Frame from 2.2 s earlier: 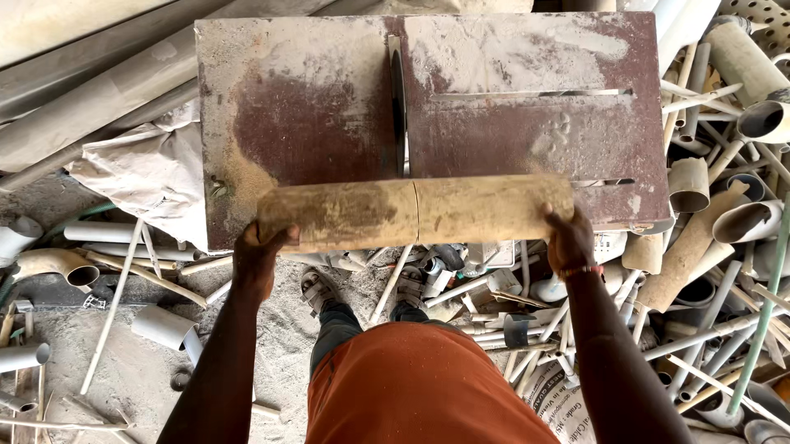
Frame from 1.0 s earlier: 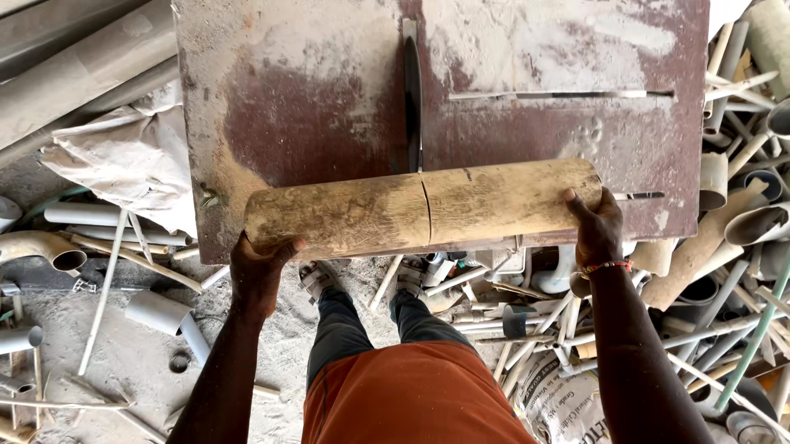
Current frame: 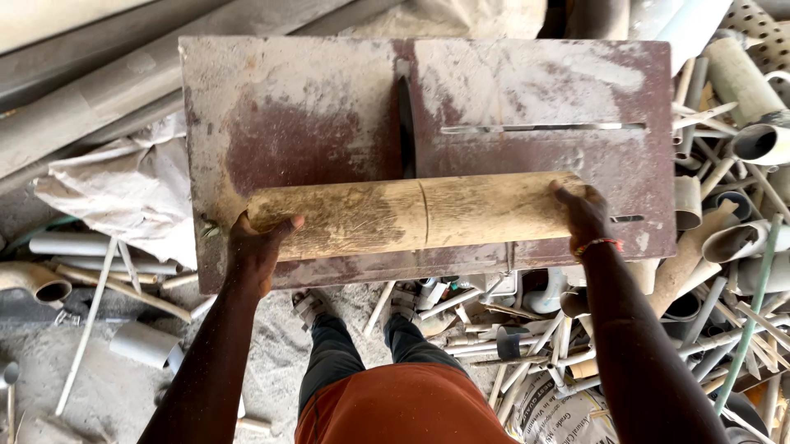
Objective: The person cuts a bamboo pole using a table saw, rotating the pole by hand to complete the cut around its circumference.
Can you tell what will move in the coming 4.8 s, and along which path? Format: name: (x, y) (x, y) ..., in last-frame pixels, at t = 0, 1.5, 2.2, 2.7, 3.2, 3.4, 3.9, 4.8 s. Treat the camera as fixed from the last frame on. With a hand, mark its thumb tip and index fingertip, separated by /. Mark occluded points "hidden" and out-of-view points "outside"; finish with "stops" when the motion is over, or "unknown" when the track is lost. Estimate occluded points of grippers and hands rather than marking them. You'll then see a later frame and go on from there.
left hand: (301, 219)/(245, 214) (300, 223)/(271, 216) (294, 219)/(274, 218) (290, 211)/(250, 217) (290, 203)/(242, 205) (283, 203)/(240, 203) (287, 204)/(259, 208) (288, 205)/(261, 208)

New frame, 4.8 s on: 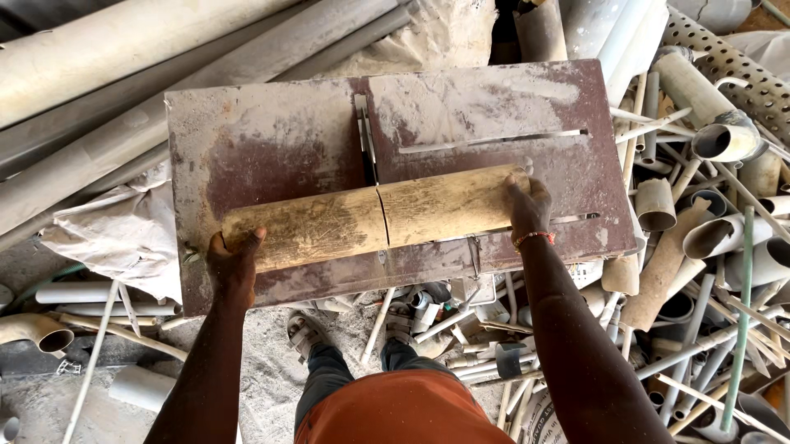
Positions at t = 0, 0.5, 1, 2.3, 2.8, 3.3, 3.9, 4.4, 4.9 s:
left hand: (262, 227)/(240, 234) (261, 226)/(239, 231) (266, 259)/(247, 254) (272, 229)/(249, 224) (273, 193)/(233, 203) (273, 212)/(240, 200) (272, 205)/(241, 200) (272, 203)/(234, 197) (271, 202)/(233, 197)
right hand: (510, 176)/(513, 176) (510, 175)/(512, 172) (509, 211)/(516, 199) (497, 182)/(507, 169) (492, 163)/(517, 161) (488, 156)/(513, 145) (488, 155)/(520, 145) (488, 155)/(522, 144) (487, 153)/(526, 143)

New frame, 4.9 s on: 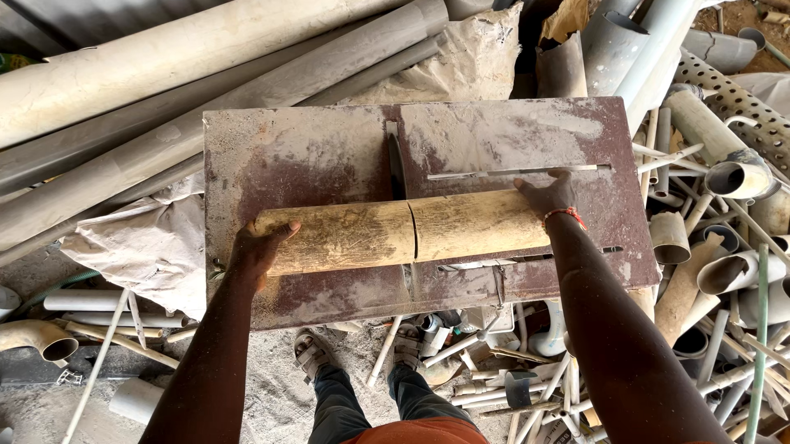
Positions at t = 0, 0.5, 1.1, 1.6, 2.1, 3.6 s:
tan bamboo pole: (405, 232) (405, 231) (403, 237) (401, 235) (400, 241) (416, 272)
left hand: (300, 226)/(260, 218) (297, 224)/(260, 219) (293, 231)/(263, 230) (289, 229)/(268, 227) (290, 227)/(278, 225) (332, 311)/(291, 295)
right hand: (515, 184)/(554, 175) (474, 230)/(512, 182) (480, 259)/(486, 193) (478, 265)/(487, 193) (477, 268)/(488, 193) (483, 294)/(517, 242)

